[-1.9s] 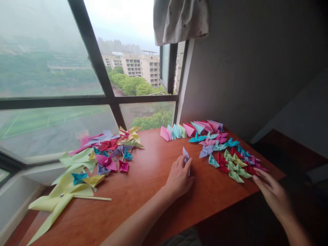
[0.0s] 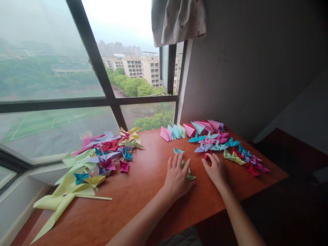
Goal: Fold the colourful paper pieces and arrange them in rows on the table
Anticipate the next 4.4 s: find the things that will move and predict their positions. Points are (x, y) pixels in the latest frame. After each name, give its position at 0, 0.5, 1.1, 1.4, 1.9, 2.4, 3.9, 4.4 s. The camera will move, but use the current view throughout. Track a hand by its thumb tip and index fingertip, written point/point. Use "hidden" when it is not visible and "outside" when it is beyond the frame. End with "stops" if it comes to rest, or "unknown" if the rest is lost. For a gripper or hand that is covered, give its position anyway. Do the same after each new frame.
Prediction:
bunch of green, red and blue paper boats: (186, 166) (178, 159) (151, 165) (114, 158) (103, 164) stops
bunch of multicoloured paper boats: (246, 159) (246, 159) (246, 159) (246, 159) (246, 159) (246, 158) (216, 172) (195, 179)
left hand: (193, 184)/(192, 160) (177, 170)/(179, 158) (151, 168)/(152, 160) (111, 162)/(107, 156) (146, 196)/(155, 189) (164, 210)/(175, 203) (164, 207)/(174, 201) (163, 204)/(171, 197)
right hand: (204, 159)/(206, 154) (181, 157)/(181, 149) (154, 156)/(152, 154) (134, 145)/(133, 142) (246, 152)/(242, 150) (256, 148)/(251, 148) (210, 155)/(209, 152) (201, 161)/(199, 158)

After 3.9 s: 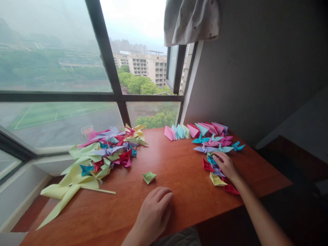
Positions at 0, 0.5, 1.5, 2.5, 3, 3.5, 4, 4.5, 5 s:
bunch of multicoloured paper boats: (219, 174) (198, 179) (126, 174) (126, 174) (126, 174) (126, 174) (126, 174) (126, 174) (126, 177)
bunch of pink, blue and lavender paper cranes: (217, 145) (217, 145) (217, 145) (217, 144) (211, 149) (183, 147) (122, 161) (130, 158) (136, 155)
left hand: (167, 204)/(177, 199) (166, 202)/(174, 194) (142, 192)/(150, 181) (210, 148)/(201, 136) (202, 151)/(204, 142) (173, 144)/(171, 139) (104, 161)/(103, 154) (124, 159)/(123, 151) (139, 160)/(140, 153)
right hand: (213, 156)/(212, 154) (204, 161)/(202, 159) (240, 153)/(241, 150) (225, 139)/(224, 137) (215, 146)/(215, 143) (182, 140)/(179, 138) (152, 139)/(151, 139) (216, 144)/(216, 141) (211, 140)/(212, 141)

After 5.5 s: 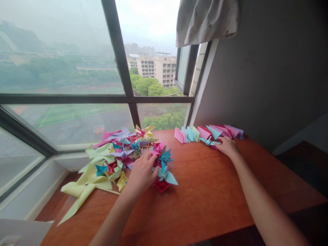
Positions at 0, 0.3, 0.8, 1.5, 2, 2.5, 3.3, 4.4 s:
pair of light blue and magenta paper cranes: (212, 143) (210, 143) (212, 149) (143, 144) (140, 147) (140, 147) hidden hidden
bunch of pink, blue and green paper planes: (187, 135) (187, 135) (187, 135) (187, 135) (187, 135) (187, 135) (187, 134) (176, 135)
left hand: (157, 167)/(158, 158) (146, 168)/(146, 161) (148, 173)/(150, 164) (142, 179)/(146, 163) (145, 180)/(148, 168) (145, 179)/(146, 169) stops
right hand: (215, 143)/(217, 139) (215, 144)/(215, 145) (218, 148)/(218, 150) (150, 136)/(150, 138) (176, 141)/(175, 139) (188, 140)/(192, 135) (188, 136)/(188, 138) (182, 142)/(179, 139)

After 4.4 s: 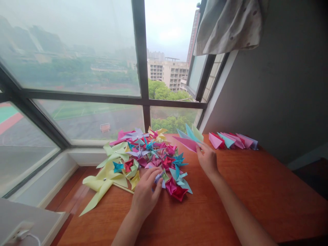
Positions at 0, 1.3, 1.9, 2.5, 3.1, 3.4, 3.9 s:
bunch of pink, blue and green paper planes: (190, 139) (134, 142) stops
bunch of pink, red and blue paper planes: (221, 141) (221, 141) (218, 139) (218, 141) (189, 146) (151, 165) (152, 160)
left hand: (160, 179)/(163, 172) (154, 177)/(158, 173) (158, 177)/(160, 172) (158, 178)/(160, 173) (156, 179)/(161, 177) (145, 192)/(151, 185) (156, 175)/(154, 164)
right hand: (197, 146)/(194, 143) (190, 143)/(188, 139) (218, 141)/(221, 137) (222, 142)/(220, 144) (194, 150)/(189, 146) (166, 167)/(163, 164) (229, 159)/(227, 156)

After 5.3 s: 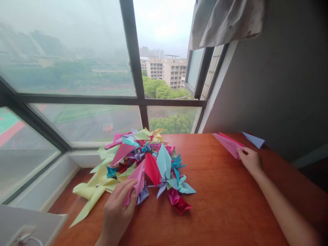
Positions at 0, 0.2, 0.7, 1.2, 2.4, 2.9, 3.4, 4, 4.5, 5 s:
bunch of pink, red and blue paper planes: (151, 169) (149, 171) (144, 175) (142, 176) (155, 168) (154, 169) (151, 170) (138, 187) (138, 187) (151, 173)
bunch of pink and red paper planes: (230, 145) (221, 146) (168, 144) (146, 151) (146, 151) (146, 151) (146, 151) (146, 151) (146, 151) (149, 149)
pink paper plane: (250, 140) (250, 140) (250, 140) (250, 140) (250, 141) hidden hidden (126, 183) (118, 183) (112, 196)
lavender paper plane: (255, 140) (255, 140) (255, 140) (255, 140) (255, 138) hidden hidden (130, 168) (129, 165) (128, 169)
left hand: (134, 190)/(138, 183) (132, 191)/(136, 184) (129, 192)/(134, 185) (128, 194)/(134, 187) (133, 193)/(136, 186) (131, 191)/(135, 186) (132, 192)/(137, 187) (103, 193)/(106, 186) (107, 191)/(109, 183) (143, 159)/(141, 148)
right hand: (237, 150)/(237, 152) (231, 152)/(228, 150) (183, 143)/(179, 143) (175, 141)/(171, 139) (252, 144)/(253, 146) unknown

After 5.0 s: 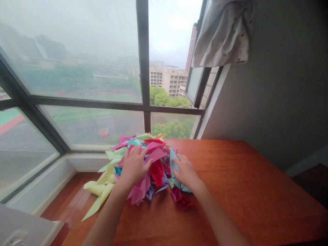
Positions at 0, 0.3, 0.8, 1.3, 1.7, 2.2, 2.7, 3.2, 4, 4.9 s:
bunch of pink, red and blue paper planes: (157, 172) (164, 178) stops
bunch of pink and red paper planes: (155, 150) (162, 157) (159, 160) (156, 162) stops
left hand: (150, 159)/(149, 149) (162, 167)/(163, 157) (154, 163)/(155, 163) (166, 182)/(172, 174) (185, 230)/(195, 226) (183, 220)/(191, 221) (186, 225)/(185, 233) (185, 223)/(185, 230) (183, 222)/(183, 229) (182, 222)/(182, 227)
right hand: (175, 169)/(170, 161) (182, 167)/(177, 159) (181, 163)/(179, 155) (195, 162)/(193, 161) (191, 165)/(189, 159) (197, 163)/(195, 160) (201, 168)/(197, 165) (201, 169)/(197, 167) stops

